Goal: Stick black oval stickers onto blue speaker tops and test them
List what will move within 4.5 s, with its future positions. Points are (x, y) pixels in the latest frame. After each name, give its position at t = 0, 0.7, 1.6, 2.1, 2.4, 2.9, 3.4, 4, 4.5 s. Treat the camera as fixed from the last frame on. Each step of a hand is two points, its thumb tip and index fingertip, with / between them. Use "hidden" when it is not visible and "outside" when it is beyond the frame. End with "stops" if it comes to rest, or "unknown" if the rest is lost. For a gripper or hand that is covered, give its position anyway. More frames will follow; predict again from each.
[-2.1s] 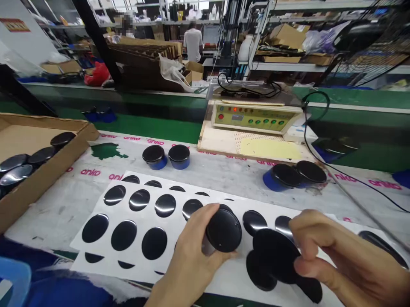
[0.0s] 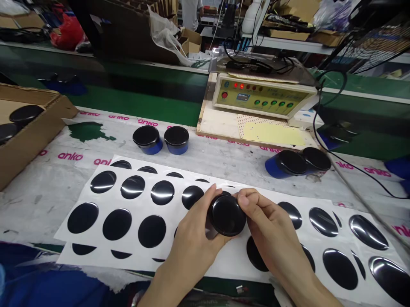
blue speaker with black top: (225, 217) (226, 220) (226, 220) (226, 220) (226, 219) (217, 180) (174, 93) (4, 70) (4, 70)
blue speaker with black top: (315, 161) (315, 161) (315, 161) (315, 161) (315, 161) (315, 161) (355, 167) (281, 181) (182, 139)
black oval sticker: (227, 214) (258, 218) (231, 220) (232, 216) (233, 216) (238, 181) (210, 129) (181, 75) (181, 75)
left hand: (230, 228)/(215, 184) (229, 240)/(225, 213) (229, 233)/(214, 188) (230, 233)/(215, 188) (227, 232)/(223, 192) (221, 185)/(235, 163) (201, 94)/(199, 86) (261, 184)/(279, 152) (207, 162)/(200, 143)
right hand: (241, 197)/(244, 212) (261, 195)/(267, 215) (243, 205)/(246, 217) (242, 208)/(246, 219) (242, 207)/(247, 220) (315, 175)/(317, 153) (351, 171)/(343, 150) (302, 183)/(294, 142) (364, 132)/(369, 126)

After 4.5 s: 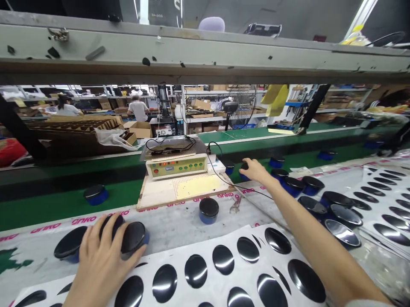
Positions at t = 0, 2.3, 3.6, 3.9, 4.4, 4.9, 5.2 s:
blue speaker with black top: (209, 211) (209, 211) (209, 211) (209, 211) (209, 206) (192, 301) outside
black oval sticker: outside outside outside outside outside (197, 300) (199, 294)
white sticker backing sheet: (173, 298) outside outside (145, 306) (137, 304) stops
left hand: (140, 240)/(131, 224) outside outside/(162, 300) outside/(170, 278) (219, 218)/(216, 199) outside/(193, 295) outside/(193, 295)
right hand: (240, 169)/(242, 165) outside outside outside unknown

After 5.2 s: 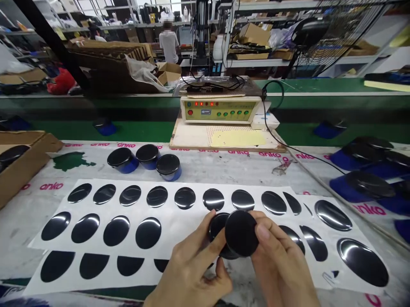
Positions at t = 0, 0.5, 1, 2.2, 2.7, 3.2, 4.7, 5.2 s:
blue speaker with black top: (223, 235) (225, 237) (224, 237) (223, 242) (155, 121) (135, 126) stops
blue speaker with black top: (169, 167) (169, 167) (169, 167) (169, 167) (169, 167) (213, 223) (222, 225) (220, 224)
black oval sticker: (242, 233) (230, 236) (223, 235) (222, 239) (156, 113) (133, 122) stops
black oval sticker: (255, 238) (255, 238) (255, 238) (255, 238) (252, 244) (249, 242) (219, 223) (220, 223)
left hand: (209, 258)/(230, 229) (225, 258)/(209, 203) (227, 260)/(212, 205) (221, 258)/(244, 234) (172, 117)/(168, 114) (215, 231)/(214, 195) (228, 241)/(214, 202) (228, 239)/(214, 202)
right hand: (258, 222)/(250, 226) (247, 226)/(248, 238) (240, 225)/(242, 239) (253, 233)/(260, 235) (265, 252)/(233, 237) (263, 253)/(232, 233) (234, 210)/(238, 226) (233, 213)/(238, 227)

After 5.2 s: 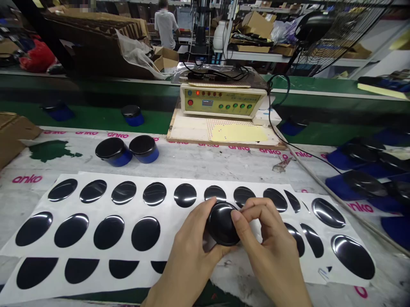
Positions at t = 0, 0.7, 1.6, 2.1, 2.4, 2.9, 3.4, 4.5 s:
blue speaker with black top: (144, 149) (144, 149) (152, 150) (241, 246) (242, 241) (247, 244) (245, 243) (256, 249)
blue speaker with black top: (223, 224) (225, 224) (106, 111) stops
black oval sticker: (225, 223) (227, 224) (105, 101) stops
black oval sticker: (294, 240) hidden (295, 246) (321, 266) outside (263, 248) (255, 244) (266, 253)
left hand: (230, 238)/(216, 200) (220, 236)/(235, 207) (169, 159)/(162, 136) (237, 250)/(249, 213) (251, 257)/(225, 197) (251, 265)/(236, 212) (252, 265)/(236, 211) (253, 265)/(242, 217)
right hand: (238, 213)/(242, 227) (249, 207)/(280, 233) (300, 244)/(270, 233) (315, 253)/(300, 258) outside/(407, 279) (271, 233)/(270, 246) (260, 233)/(267, 251) (252, 213)/(248, 229)

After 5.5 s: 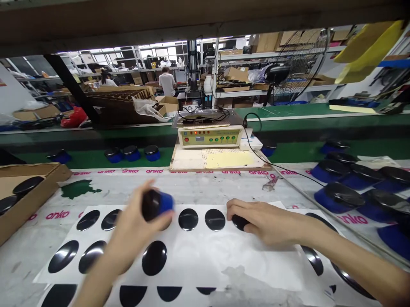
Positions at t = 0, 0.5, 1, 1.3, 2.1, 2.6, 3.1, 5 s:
blue speaker with black top: (157, 206) (217, 249) (223, 249) (227, 251) (225, 251) (224, 249) (226, 248) hidden
black oval sticker: (241, 222) (248, 232) (297, 236) (232, 251) (227, 251) (228, 252) (229, 249) hidden
left hand: (172, 209)/(157, 184) (225, 263)/(218, 223) (234, 272)/(215, 225) (234, 274)/(219, 228) (238, 272)/(220, 228) (235, 270)/(219, 229) (232, 267)/(220, 228) (284, 142)/(283, 133)
right hand: (252, 226)/(232, 226) (265, 228)/(246, 238) (304, 233)/(315, 241) (242, 233)/(245, 248) (238, 240)/(242, 251) (236, 238)/(240, 251) (219, 241)/(219, 235) unknown

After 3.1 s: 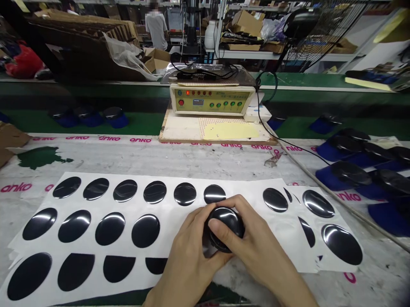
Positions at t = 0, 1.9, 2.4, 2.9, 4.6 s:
blue speaker with black top: hidden (295, 110) (279, 117) (257, 154) hidden
left hand: (227, 242)/(217, 205) (302, 110)/(305, 99) (288, 117)/(287, 109) (250, 165)/(270, 141) (290, 181)/(284, 184)

